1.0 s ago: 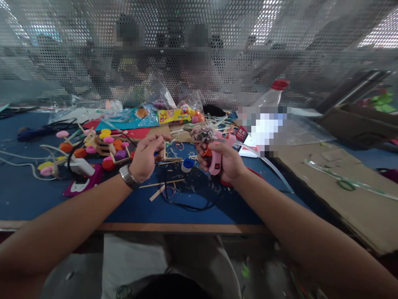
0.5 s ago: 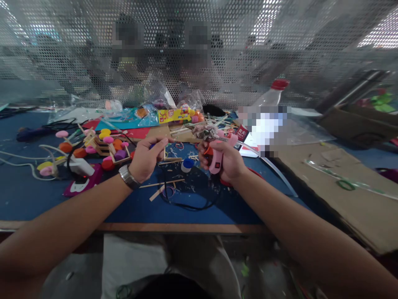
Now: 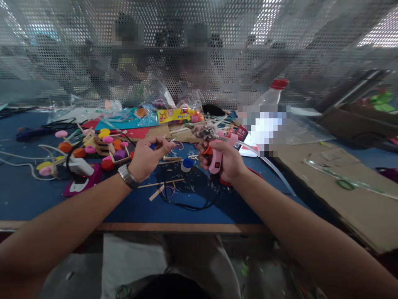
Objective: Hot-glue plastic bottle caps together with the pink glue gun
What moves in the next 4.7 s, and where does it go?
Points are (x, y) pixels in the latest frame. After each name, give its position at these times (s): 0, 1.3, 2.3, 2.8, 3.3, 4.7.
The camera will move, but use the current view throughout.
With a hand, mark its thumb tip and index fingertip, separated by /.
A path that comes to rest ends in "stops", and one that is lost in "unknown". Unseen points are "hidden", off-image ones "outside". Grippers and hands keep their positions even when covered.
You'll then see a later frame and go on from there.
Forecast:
left hand: (179, 144)/(167, 149) (177, 144)/(174, 146) (174, 144)/(170, 147) (170, 144)/(167, 148) (169, 139)/(173, 149) unknown
right hand: (208, 144)/(207, 147) (203, 150)/(202, 155) (206, 146)/(204, 150) (213, 141)/(211, 143) (216, 139)/(213, 143) (207, 139)/(206, 146)

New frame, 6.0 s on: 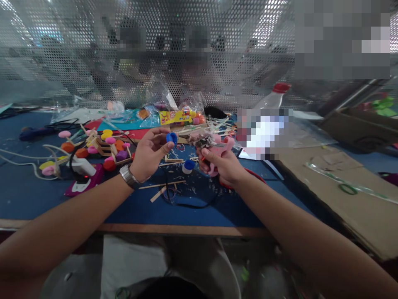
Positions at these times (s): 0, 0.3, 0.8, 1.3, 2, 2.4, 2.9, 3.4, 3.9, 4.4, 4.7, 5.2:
pink glue gun: (211, 148) (211, 148) (212, 143) (217, 150) (219, 157) stops
blue bottle cap: (171, 139) (170, 138) (171, 139) (178, 148) (182, 155) stops
left hand: (178, 143)/(170, 132) (177, 144)/(170, 131) (177, 146)/(167, 133) (183, 157)/(177, 142) (190, 170)/(180, 150) stops
right hand: (202, 149)/(205, 158) (201, 152)/(204, 159) (196, 153)/(205, 151) (209, 159)/(208, 158) (211, 170)/(210, 170) (213, 171)/(210, 172) (213, 172)/(210, 171) (212, 173)/(208, 168) (213, 173)/(209, 168) (214, 174)/(207, 165) (214, 174)/(210, 167) (213, 173)/(212, 170)

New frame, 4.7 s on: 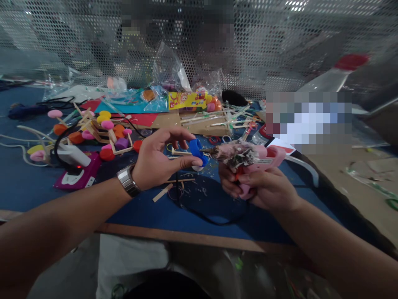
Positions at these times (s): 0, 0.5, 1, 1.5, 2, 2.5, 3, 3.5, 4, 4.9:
blue bottle cap: (195, 148) (195, 147) (194, 146) (193, 144) (194, 144) (192, 142) stops
left hand: (204, 170)/(193, 140) (204, 168)/(193, 139) (203, 166)/(192, 137) (203, 166)/(190, 136) (203, 166)/(191, 136) (202, 161)/(190, 135) (201, 159)/(190, 134) (200, 156)/(189, 133) (195, 154)/(190, 131) (199, 156)/(190, 132)
right hand: (238, 179)/(230, 168) (237, 178)/(233, 172) (236, 179)/(235, 174) (237, 179)/(234, 171) (237, 178)/(235, 174) (237, 179)/(237, 175) (237, 178)/(236, 175) (237, 178)/(237, 174) (237, 177)/(237, 173) (238, 174)/(235, 171)

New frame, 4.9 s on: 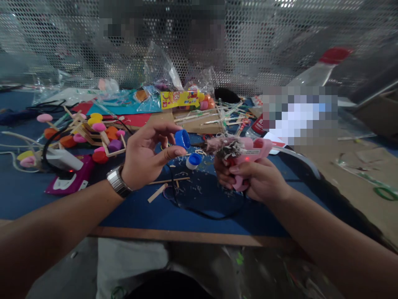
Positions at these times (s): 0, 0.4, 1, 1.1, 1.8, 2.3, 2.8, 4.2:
blue bottle cap: (182, 139) (183, 140) (183, 141) (183, 142) (185, 143) (186, 145) (187, 146) (190, 149)
left hand: (190, 155)/(180, 132) (190, 156)/(180, 132) (190, 155)/(182, 133) (191, 155)/(182, 134) (192, 158)/(184, 135) (192, 159)/(185, 136) (194, 158)/(187, 138) (195, 162)/(189, 143)

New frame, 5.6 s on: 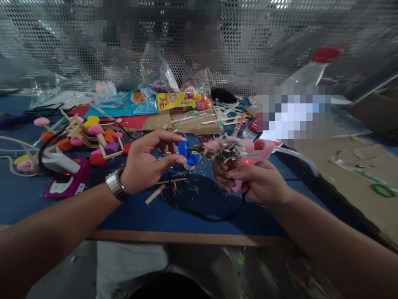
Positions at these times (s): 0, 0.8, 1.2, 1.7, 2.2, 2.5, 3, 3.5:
pink glue gun: (237, 153) (237, 154) (238, 151) (231, 137) (212, 143) (213, 142) (228, 136) (235, 133)
blue bottle cap: (184, 149) (182, 147) (172, 131) (158, 119) (150, 117) (150, 117) (183, 148) (188, 155)
blue bottle cap: (193, 159) (193, 159) (193, 159) (193, 159) (190, 160) (193, 156) (200, 151) (207, 148)
left hand: (191, 161)/(185, 143) (190, 160)/(182, 140) (174, 135)/(168, 128) (157, 117)/(156, 121) (149, 116)/(147, 117) (150, 116)/(147, 118) (185, 154)/(179, 141) (192, 161)/(185, 148)
right hand: (226, 175)/(228, 171) (224, 176)/(228, 175) (224, 172)/(221, 167) (200, 158)/(201, 147) (189, 166)/(186, 142) (191, 161)/(191, 148) (195, 159)/(196, 145) (200, 154)/(202, 141)

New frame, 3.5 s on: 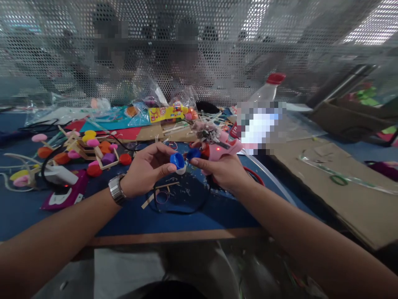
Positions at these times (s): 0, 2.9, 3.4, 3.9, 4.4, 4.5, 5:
pink glue gun: (216, 141) (220, 154) stops
blue bottle cap: (193, 154) (189, 166) stops
left hand: (180, 166)/(175, 156) (187, 179)/(183, 160) stops
right hand: (189, 160)/(190, 149) (187, 174)/(190, 155) (186, 173)/(191, 159) (189, 172)/(190, 158) (187, 172)/(190, 157) (187, 173)/(191, 157) (187, 169)/(191, 154)

